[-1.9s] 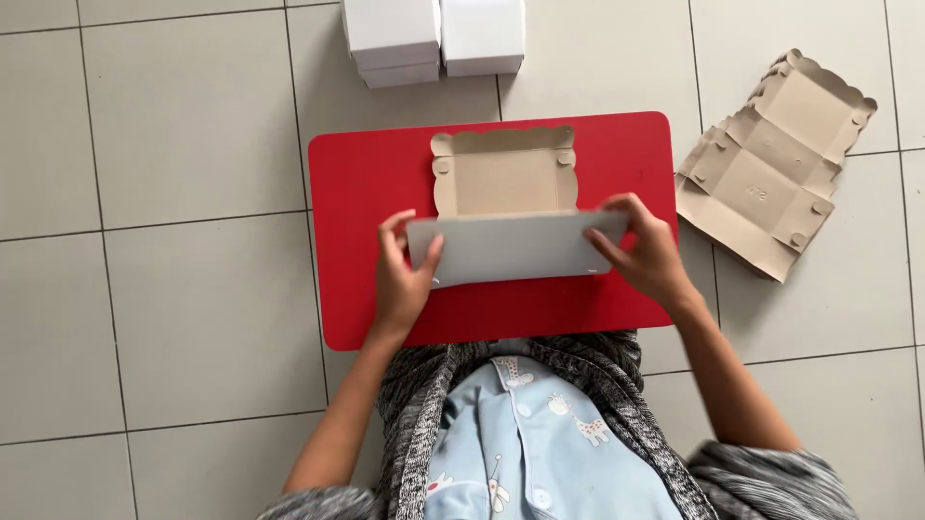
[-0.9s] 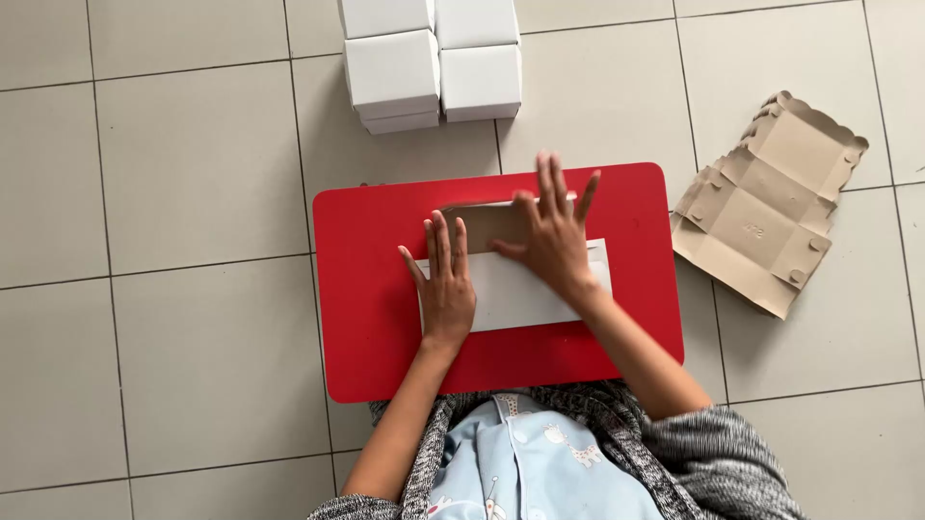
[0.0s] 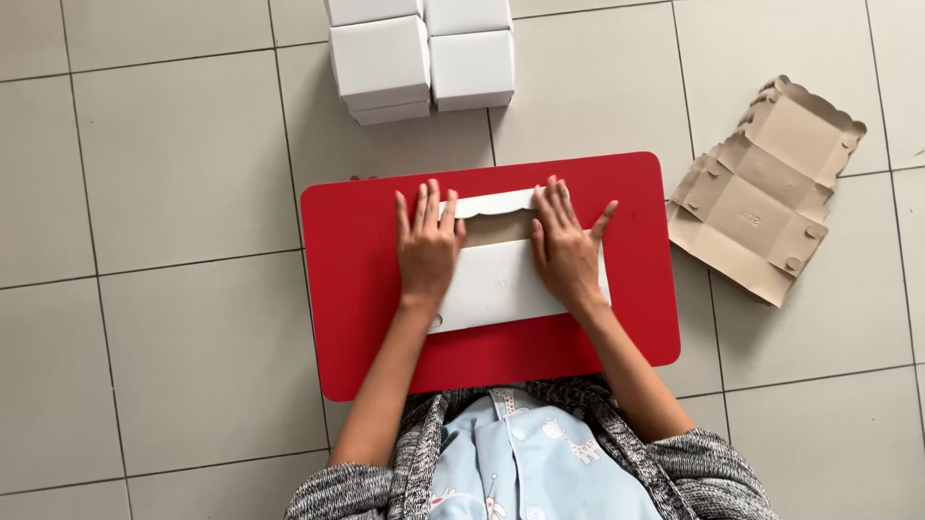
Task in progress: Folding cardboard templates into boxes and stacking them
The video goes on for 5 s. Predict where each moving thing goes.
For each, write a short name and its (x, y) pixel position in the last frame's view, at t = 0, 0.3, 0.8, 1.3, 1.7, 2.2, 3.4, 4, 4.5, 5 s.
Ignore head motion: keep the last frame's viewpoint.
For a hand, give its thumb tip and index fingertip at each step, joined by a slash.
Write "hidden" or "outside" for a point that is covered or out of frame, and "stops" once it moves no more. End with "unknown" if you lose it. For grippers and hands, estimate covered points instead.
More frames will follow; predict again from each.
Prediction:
white and brown cardboard box template: (506, 263) (510, 245) (477, 230) (471, 234) (462, 239) (452, 230) (483, 252) (468, 251) (468, 252) (456, 270)
left hand: (463, 220)/(452, 195) (453, 200)/(456, 188) (573, 290)/(541, 237) (542, 274)/(529, 277) (532, 281)/(536, 274) (526, 279)/(533, 265) (527, 356)/(505, 287) (512, 336)/(508, 278) (513, 351)/(511, 279) (521, 344)/(535, 304)
right hand: (539, 222)/(542, 185) (577, 210)/(579, 191) (583, 240)/(587, 238) (567, 262)/(569, 265) (557, 265)/(558, 272) (537, 282)/(539, 276) (527, 316)/(529, 308) (529, 295)/(523, 287) (518, 304)/(513, 288) (546, 316)/(543, 273)

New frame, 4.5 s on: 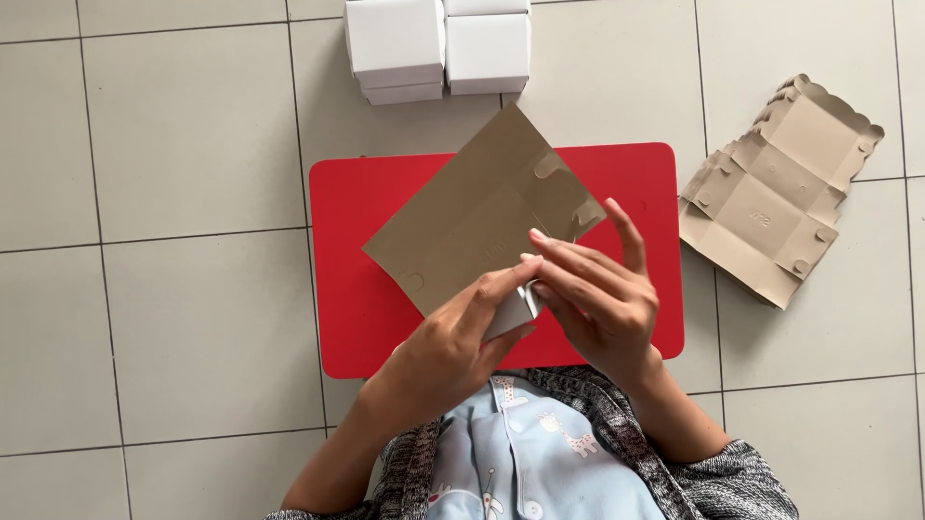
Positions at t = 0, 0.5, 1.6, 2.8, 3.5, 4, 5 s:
white and brown cardboard box template: (484, 231) (470, 250) (489, 202) (455, 229) (441, 214) (458, 216) (458, 224)
left hand: (525, 334)/(530, 260) (532, 329)/(553, 287) (530, 269)/(537, 230) (509, 294)/(503, 288) (494, 275)/(496, 269) (513, 283)/(515, 268) (512, 279)/(513, 261)
right hand: (532, 287)/(528, 270) (559, 302)/(559, 258) (615, 158)/(638, 131) (517, 314)/(509, 277) (533, 276)/(539, 281) (522, 282)/(528, 285) (538, 261)/(546, 251)

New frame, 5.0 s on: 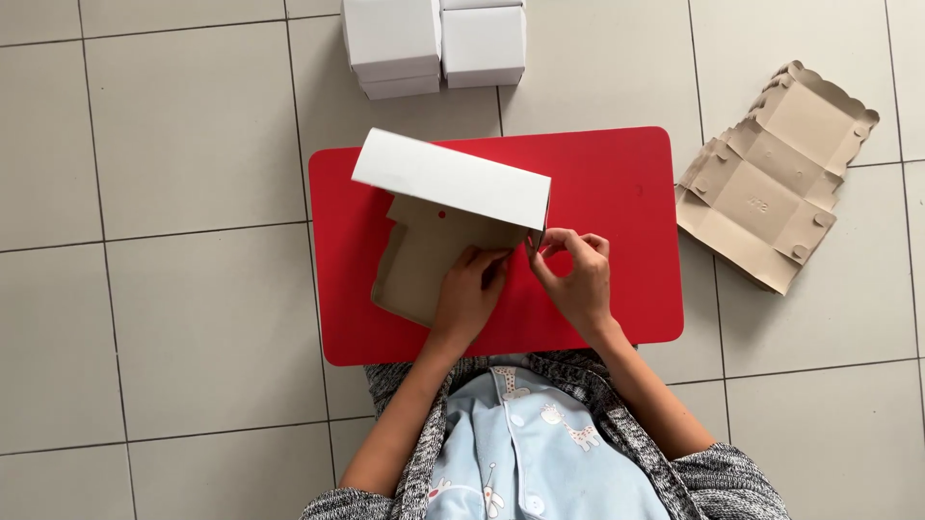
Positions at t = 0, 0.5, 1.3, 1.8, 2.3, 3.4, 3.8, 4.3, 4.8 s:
white and brown cardboard box template: (451, 214) (430, 241) (418, 231) (419, 234) (434, 231) (521, 237) (507, 243) (521, 240) (501, 247)
left hand: (505, 268)/(506, 250) (486, 255)/(479, 254) (477, 255)/(474, 265) (475, 259)/(471, 274) (494, 263)/(487, 253) (570, 298)/(562, 301) (524, 229)/(534, 222) (494, 217)/(506, 226) (515, 240)/(521, 241)
right hand: (531, 250)/(538, 239) (536, 232)/(531, 232) (503, 246)/(501, 243) (497, 262)/(495, 251) (517, 256)/(536, 215) (601, 238)/(595, 191) (592, 250)/(570, 211) (627, 221)/(603, 186) (564, 263)/(548, 233)

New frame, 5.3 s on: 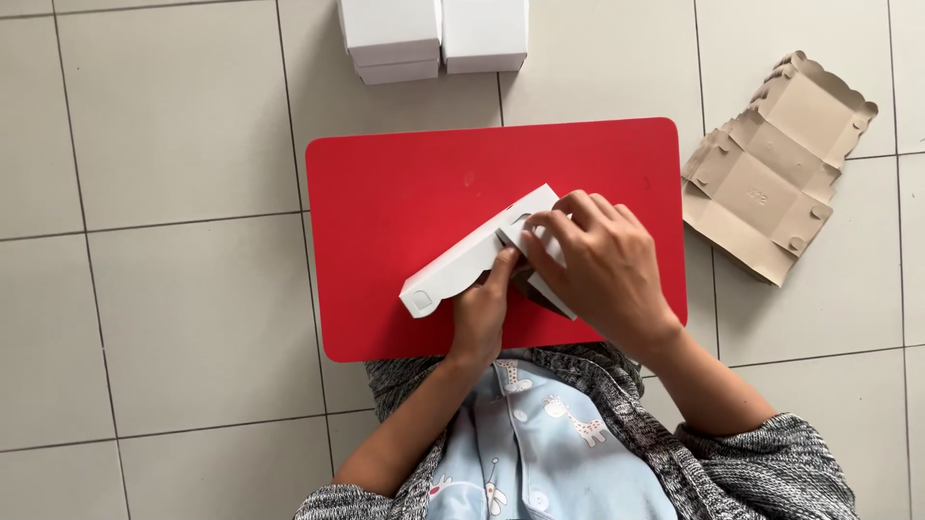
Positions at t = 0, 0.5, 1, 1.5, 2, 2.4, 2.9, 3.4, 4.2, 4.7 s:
white and brown cardboard box template: (506, 248) (504, 249) (501, 250) (507, 250) (508, 245) (507, 253) (509, 244) (501, 232) (495, 216) (539, 268)
left hand: (519, 250)/(519, 268) (536, 248)/(532, 245) (534, 253)/(529, 250) (537, 277)/(531, 261) (563, 289)/(540, 259) (550, 282)/(550, 264) (550, 260)/(538, 256) (531, 255)/(527, 233) (517, 273)/(499, 230) (376, 247)/(374, 180)
right hand: (528, 234)/(543, 222) (545, 231)/(551, 232) (544, 236)/(548, 241) (531, 240)/(535, 233) (537, 250)/(535, 211) (540, 260)/(537, 215) (564, 264)/(574, 252) (557, 246)/(565, 255) (539, 253)/(537, 235) (618, 192)/(606, 182)

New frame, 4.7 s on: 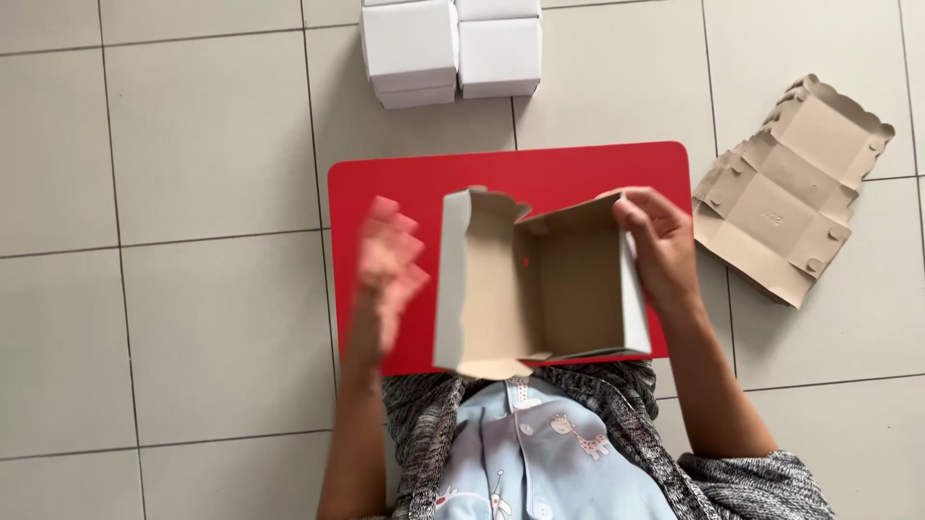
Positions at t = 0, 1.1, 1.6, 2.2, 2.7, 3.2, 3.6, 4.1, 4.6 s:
white and brown cardboard box template: (541, 282) (516, 256) (500, 250) (491, 239) (485, 238) (570, 73) (572, 1) (556, 12) (552, 13)
left hand: (382, 264)/(382, 202) (482, 257)/(464, 206) (525, 274)/(446, 188) (526, 292)/(481, 235) (470, 282)/(419, 251) (547, 118)/(510, 76) (545, 63)/(531, 25) (537, 85)/(528, 33) (531, 91)/(522, 30)
right hand: (614, 206)/(602, 197) (545, 334)/(511, 273) (529, 332)/(574, 194) (548, 238)/(552, 201) (544, 244)/(541, 217) (623, 96)/(622, 73) (611, 24)/(622, 8) (588, 36)/(601, 8) (581, 36)/(596, 8)

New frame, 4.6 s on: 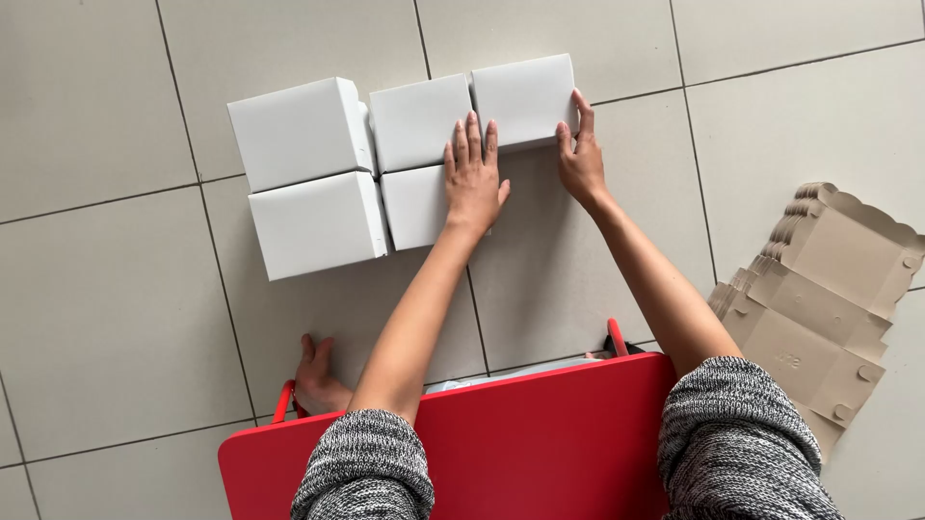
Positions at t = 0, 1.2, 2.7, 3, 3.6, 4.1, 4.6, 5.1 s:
white and brown cardboard box template: (523, 101) (530, 130) stops
white and brown cardboard box template: (811, 318) (782, 299) outside outside (469, 458) (475, 463) (490, 499) (497, 470)
left hand: (507, 180)/(489, 120) (662, 398)/(664, 383) (690, 349)/(732, 326) (438, 411)/(443, 360) (488, 514)/(481, 478) outside outside (494, 448)/(455, 419)
right hand: (560, 125)/(577, 90) (698, 386)/(704, 356) outside outside (487, 505)/(492, 488) outside outside (519, 467)/(514, 425)

